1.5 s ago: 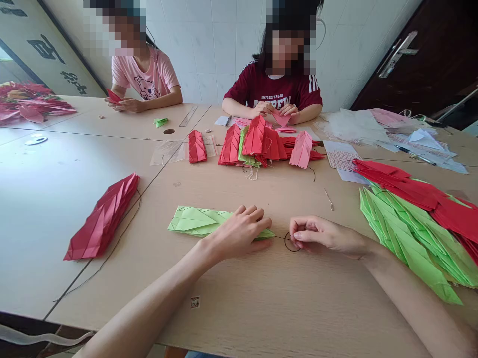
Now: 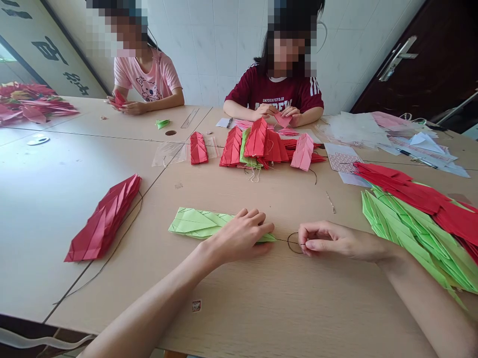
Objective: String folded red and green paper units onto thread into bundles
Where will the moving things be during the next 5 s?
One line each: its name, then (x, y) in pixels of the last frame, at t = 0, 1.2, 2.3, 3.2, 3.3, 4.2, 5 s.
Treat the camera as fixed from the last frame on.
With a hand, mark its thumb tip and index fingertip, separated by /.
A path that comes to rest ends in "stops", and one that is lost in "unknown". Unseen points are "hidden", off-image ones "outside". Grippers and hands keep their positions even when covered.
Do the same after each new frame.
green folded paper bundle: (219, 225) (219, 227) (261, 235) (263, 231) (263, 229) (279, 236) (280, 236)
dark brown thread: (291, 242) (304, 226) (333, 225) stops
left hand: (271, 243)/(265, 237) (180, 204)/(183, 205) (207, 222)/(225, 210) (213, 220)/(220, 206) (214, 219)/(219, 203) (225, 223)/(222, 209) (229, 224)/(224, 214)
right hand: (304, 245)/(308, 252) (327, 207)/(331, 213) (284, 243)/(280, 228) (288, 240)/(283, 224) (289, 240)/(280, 220) (226, 239)/(224, 212) (225, 240)/(224, 210)

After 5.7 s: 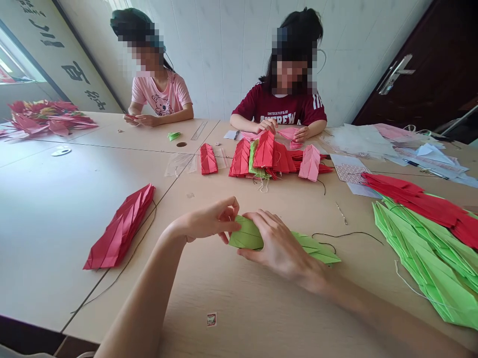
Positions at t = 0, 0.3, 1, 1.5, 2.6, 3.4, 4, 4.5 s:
green folded paper bundle: (284, 243) (261, 238) (250, 234) (238, 230) (228, 225) (229, 226) (231, 227) (245, 230)
dark brown thread: (347, 235) (347, 235) (347, 235) (345, 232) (316, 236) (319, 236) (321, 236) (333, 235)
left hand: (242, 226)/(235, 219) (227, 225)/(228, 214) (213, 217)/(219, 210) (277, 253)/(284, 236) (272, 232)/(274, 237) (275, 232)/(271, 236) (281, 239)/(275, 237) (256, 249)/(261, 222)
right hand: (239, 252)/(238, 220) (264, 223)/(253, 212) (295, 254)/(281, 237) (295, 246)/(285, 233) (328, 236)/(334, 252) unknown

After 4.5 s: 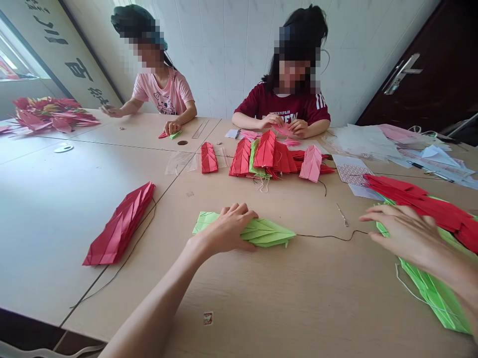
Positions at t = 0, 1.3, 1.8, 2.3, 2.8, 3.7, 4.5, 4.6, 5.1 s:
green folded paper bundle: (243, 230) (248, 229) (244, 223) (244, 222) (249, 222) (255, 226) (257, 228) (258, 227) (266, 223)
dark brown thread: (333, 237) (320, 234) (318, 219) (323, 212) (317, 214) (320, 225) (321, 223) (320, 223) (345, 237)
left hand: (254, 249)/(261, 222) (261, 248)/(266, 220) (256, 237)/(260, 212) (257, 238)/(260, 211) (261, 236)/(264, 209) (267, 244)/(270, 216) (269, 247)/(270, 216) (271, 245)/(271, 215) (286, 239)/(275, 209)
right hand: (362, 225)/(355, 223) (308, 232)/(303, 240) (324, 216)/(319, 225) (332, 209)/(330, 217) (324, 215)/(313, 206) (316, 225)/(310, 225) (322, 219)/(316, 218) (320, 220)/(314, 218) (307, 227)/(287, 220)

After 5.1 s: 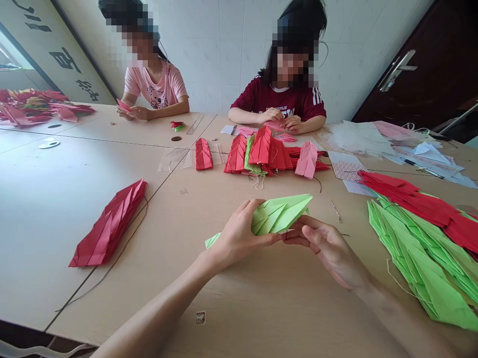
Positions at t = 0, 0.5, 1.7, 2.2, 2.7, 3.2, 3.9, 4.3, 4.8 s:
green folded paper bundle: (260, 221) (271, 229) (277, 251) (275, 252) (267, 256) (254, 258) (248, 253) (244, 252) (247, 258)
dark brown thread: (340, 234) (340, 234) (340, 234) (340, 234) (340, 234) (322, 236) (322, 228) (316, 226) (319, 234)
left hand: (280, 237)/(270, 207) (296, 245)/(279, 212) (279, 225)/(280, 240) (277, 225)/(272, 242) (278, 220)/(276, 232) (274, 227)/(275, 236) (269, 227)/(265, 241) (265, 223)/(257, 235) (271, 231)/(265, 243)
right hand: (301, 225)/(281, 218) (290, 231)/(280, 223) (299, 225)/(301, 242) (298, 226)/(299, 244) (292, 242)/(291, 248) (318, 216)/(311, 221) (319, 217)/(316, 221) (319, 216)/(316, 221) (298, 229)/(288, 227)

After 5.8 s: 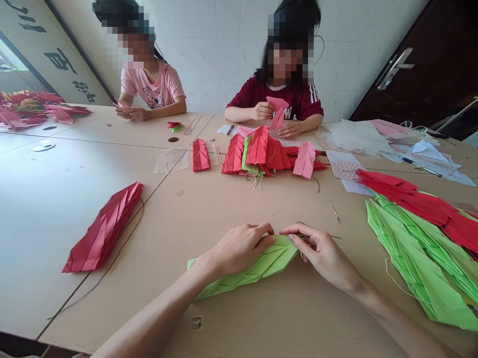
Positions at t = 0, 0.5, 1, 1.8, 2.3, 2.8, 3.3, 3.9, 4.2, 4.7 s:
green folded paper bundle: (243, 267) (244, 259) (243, 258) (245, 261) (248, 255) (256, 267) (273, 245) (265, 253) (262, 250) (258, 248)
dark brown thread: (312, 238) (310, 239) (315, 244) (312, 242) (312, 242) (312, 242) (299, 237) (285, 233) (280, 231) (289, 241)
left hand: (275, 236)/(275, 241) (277, 279)/(279, 243) (273, 278)/(274, 244) (272, 265)/(274, 230) (277, 259)/(275, 223) (285, 229)/(266, 206) (267, 213)/(270, 225) (260, 211)/(260, 228) (252, 209)/(254, 225) (247, 207)/(251, 217)
right hand: (288, 234)/(278, 234) (298, 237)/(286, 230) (310, 236)/(313, 246) (317, 214)/(304, 210) (309, 221)/(282, 229) (272, 255)/(265, 228) (284, 234)/(275, 219) (278, 242)/(269, 230) (279, 237)/(268, 239) (277, 256)/(267, 264)

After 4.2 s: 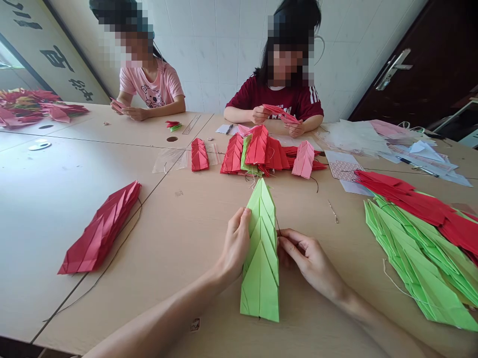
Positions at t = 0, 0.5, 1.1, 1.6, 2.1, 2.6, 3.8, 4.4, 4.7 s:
green folded paper bundle: (261, 251) (257, 249) (242, 237) (223, 228) (219, 235) hidden (246, 265) (250, 268) (250, 268)
dark brown thread: (279, 232) (288, 242) (268, 252) (249, 260) (260, 250) (328, 204) (318, 220) (323, 216) (323, 216)
left hand: (251, 209)/(252, 226) (246, 207)/(250, 217) (240, 202)/(244, 209) (238, 201)/(238, 206) (243, 205)/(246, 211) unknown
right hand: (278, 237)/(267, 240) (275, 257)/(266, 264) (274, 260)/(262, 261) (270, 308)/(255, 308) (284, 262)/(272, 267) (368, 197)/(370, 190) (334, 202)/(320, 193) (295, 246)/(283, 234) (294, 244)/(283, 233)

